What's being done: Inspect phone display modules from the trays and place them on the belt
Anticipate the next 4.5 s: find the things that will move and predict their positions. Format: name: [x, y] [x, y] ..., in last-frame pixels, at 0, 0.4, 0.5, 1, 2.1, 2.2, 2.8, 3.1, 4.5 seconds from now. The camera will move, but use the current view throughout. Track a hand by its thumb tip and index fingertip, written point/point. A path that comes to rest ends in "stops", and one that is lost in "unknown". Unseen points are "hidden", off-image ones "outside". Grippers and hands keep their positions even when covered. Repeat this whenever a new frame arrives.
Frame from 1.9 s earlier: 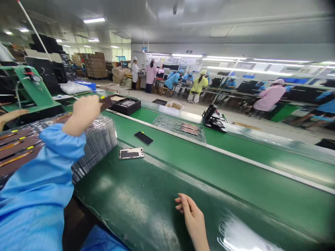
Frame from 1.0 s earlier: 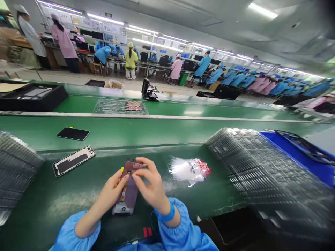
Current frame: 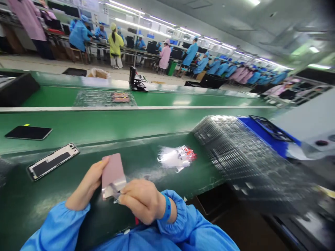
phone display module with yellow tab: [113, 175] [108, 169] [111, 169] [127, 178] [143, 158] [139, 162] [124, 179] [120, 183] [119, 186]
phone housing frame: [53, 161] [53, 161] [53, 161] [53, 161] [115, 184] [118, 188] [110, 183] [107, 181] [105, 185]
clear protective film: [116, 192] [174, 156] [181, 153] hidden hidden hidden hidden hidden hidden
left hand: [113, 158]/[112, 164] [101, 157]/[103, 156] [104, 157]/[106, 155] [114, 163]/[121, 166] [101, 188]/[106, 160] [104, 191]/[111, 162] [109, 194]/[111, 161] [112, 195]/[113, 161] [113, 205]/[114, 164]

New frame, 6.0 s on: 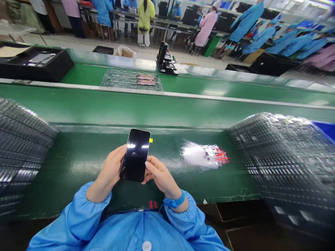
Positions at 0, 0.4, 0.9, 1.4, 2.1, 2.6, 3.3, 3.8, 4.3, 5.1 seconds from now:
phone display module with yellow tab: [136, 155] [135, 146] [144, 139] [144, 139] [144, 140] [143, 140] [145, 137] [143, 136] [143, 135] [143, 137]
left hand: [130, 145]/[134, 148] [123, 143]/[131, 146] [133, 164]/[131, 171] [134, 164]/[134, 168] [134, 164]/[133, 170] [136, 164]/[136, 167] [139, 162]/[137, 166] [137, 162]/[137, 164] [138, 164]/[137, 165] [137, 161]/[137, 168]
right hand: [145, 163]/[140, 163] [143, 169]/[139, 160] [150, 163]/[145, 155] [156, 158]/[146, 155] [153, 161]/[146, 155] [150, 161]/[146, 153] [153, 158]/[147, 155] [151, 161]/[147, 152] [151, 161]/[146, 153] [157, 156]/[148, 154]

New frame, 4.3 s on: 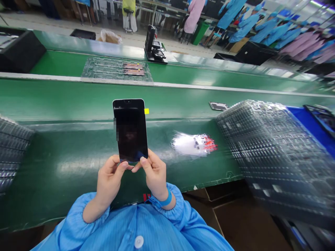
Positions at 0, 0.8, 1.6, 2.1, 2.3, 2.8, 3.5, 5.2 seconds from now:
phone display module with yellow tab: [131, 130] [131, 133] [133, 175] [133, 178] [134, 179] [134, 183] [84, 112] [33, 107]
left hand: [128, 162]/[127, 163] [126, 159]/[127, 165] [126, 162]/[131, 162] [126, 165]/[135, 163] [128, 167]/[136, 162] [123, 156]/[131, 158] [77, 90]/[75, 89] unknown
right hand: [141, 157]/[136, 150] [147, 151]/[137, 150] [155, 145]/[141, 148] [150, 149]/[146, 157] [150, 149]/[148, 158] [143, 151]/[143, 161] [148, 137]/[147, 136] unknown

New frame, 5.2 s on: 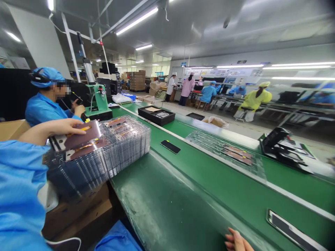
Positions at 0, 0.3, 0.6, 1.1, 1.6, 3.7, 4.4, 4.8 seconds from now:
phone display module with yellow tab: [79, 135] [110, 154] [138, 171] [203, 208] [200, 217] [203, 235] [200, 192] [238, 218]
phone display module with orange cable: [80, 142] [109, 160] [136, 177] [196, 215] [195, 225] stops
clear protective film: hidden hidden hidden hidden hidden [202, 217] outside hidden

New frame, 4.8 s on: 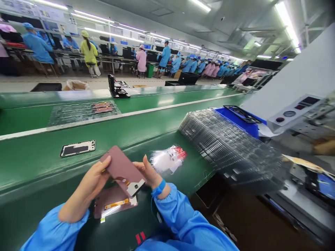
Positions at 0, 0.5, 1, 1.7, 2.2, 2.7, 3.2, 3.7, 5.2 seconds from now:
phone display module with yellow tab: [123, 171] [126, 168] [118, 175] [85, 212] [86, 217] [77, 231] [84, 229] [79, 233] [101, 212]
phone housing frame: [78, 149] [70, 153] [53, 169] [85, 228] [80, 231] [63, 232] [63, 234] [69, 229] hidden
left hand: [116, 159]/[118, 168] [74, 151]/[68, 145] [42, 164]/[35, 157] [73, 232]/[91, 184] [79, 234]/[92, 183] [99, 235]/[99, 185] [100, 234]/[100, 185] [104, 228]/[102, 184] [100, 239]/[98, 185]
right hand: [143, 154]/[131, 168] [139, 156]/[126, 165] [138, 159]/[127, 160] [123, 219]/[116, 184] [120, 228]/[113, 192] [113, 243]/[107, 199] [113, 245]/[107, 200] [113, 245]/[106, 202] [110, 247]/[104, 206]

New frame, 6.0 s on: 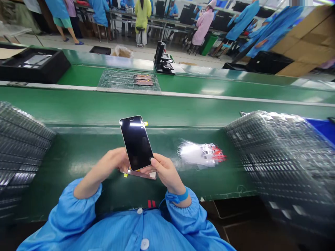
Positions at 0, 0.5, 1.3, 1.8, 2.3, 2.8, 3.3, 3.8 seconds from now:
phone display module with yellow tab: [137, 143] [140, 142] [118, 139] [133, 114] stops
phone display module with yellow tab: hidden hidden hidden hidden hidden [143, 165] [143, 169] [143, 175]
left hand: [128, 151]/[137, 155] [133, 163]/[128, 174] [89, 112]/[83, 107] unknown
right hand: [150, 158]/[141, 159] [154, 155]/[141, 156] [148, 123]/[147, 126] [164, 125]/[170, 120] [148, 144]/[144, 145] [158, 144]/[153, 141] [151, 149]/[150, 151] [147, 153]/[143, 151]

